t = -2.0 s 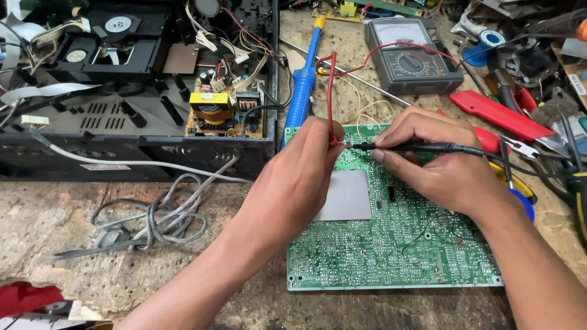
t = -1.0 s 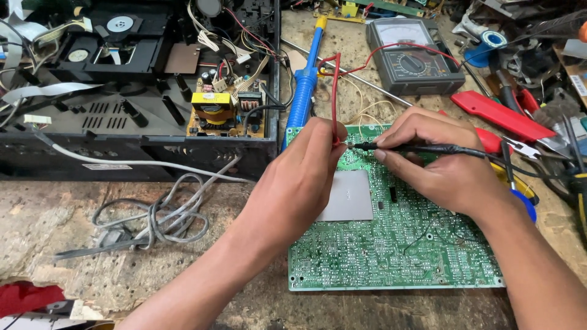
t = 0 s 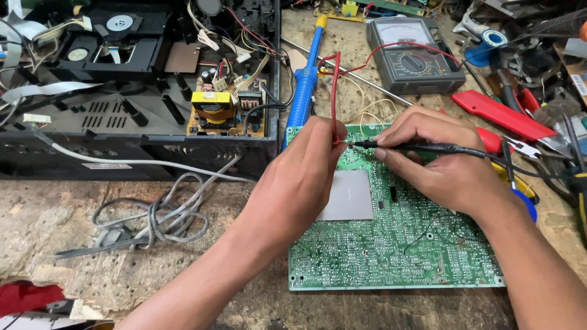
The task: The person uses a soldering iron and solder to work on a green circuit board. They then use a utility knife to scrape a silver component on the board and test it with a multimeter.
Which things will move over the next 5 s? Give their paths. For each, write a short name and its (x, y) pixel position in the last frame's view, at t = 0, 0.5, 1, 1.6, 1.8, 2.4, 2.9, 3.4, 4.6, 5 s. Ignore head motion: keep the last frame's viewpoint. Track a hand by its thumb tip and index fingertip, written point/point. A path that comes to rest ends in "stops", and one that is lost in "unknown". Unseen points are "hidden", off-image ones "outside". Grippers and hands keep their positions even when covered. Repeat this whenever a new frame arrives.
red multimeter probe: (335, 135) (336, 135) (336, 134) (353, 153) (356, 156) (357, 156) (359, 156) (359, 157) (436, 126) (420, 130)
black multimeter probe: (409, 146) (410, 146) (413, 144) (462, 136) (454, 140) (445, 145) (446, 146) (447, 145) (498, 125) (498, 139)
left hand: (342, 150)/(340, 143) (344, 149)/(340, 142) (345, 150)/(340, 145) (367, 163)/(359, 153) (371, 168)/(363, 156) (372, 169)/(363, 154) (371, 168)/(365, 155) (372, 170)/(365, 155) (456, 144)/(435, 130) (435, 143)/(411, 129)
right hand: (376, 151)/(381, 152) (375, 151)/(379, 150) (378, 148)/(385, 148) (425, 142)/(435, 141) (419, 152)/(430, 150) (411, 159)/(424, 160) (412, 157)/(424, 160) (411, 159)/(423, 161) (460, 143)/(468, 134) (465, 151)/(471, 149)

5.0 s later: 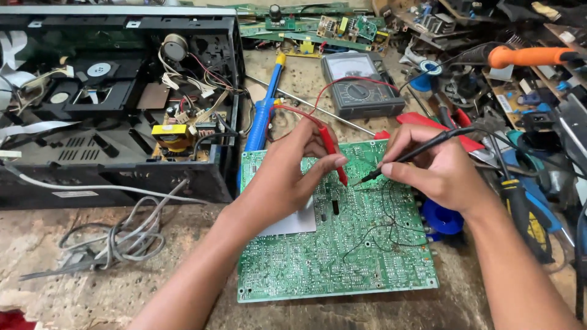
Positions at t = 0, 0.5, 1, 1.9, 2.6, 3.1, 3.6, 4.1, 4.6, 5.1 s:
black multimeter probe: (407, 157) (400, 165) (399, 164) (397, 164) (396, 165) stops
left hand: (344, 162)/(326, 152) (347, 168)/(332, 156) (347, 165)/(332, 158) (345, 165)/(331, 158) (345, 165)/(331, 160) (344, 163)/(329, 159) (346, 165)/(331, 159) (347, 167)/(335, 161) (349, 170)/(338, 159) (349, 170)/(339, 158)
right hand: (382, 168)/(388, 166) (377, 174)/(386, 172) (378, 174)/(387, 172) (375, 172)/(385, 173) (374, 172)/(383, 173) (374, 174)/(383, 174) stops

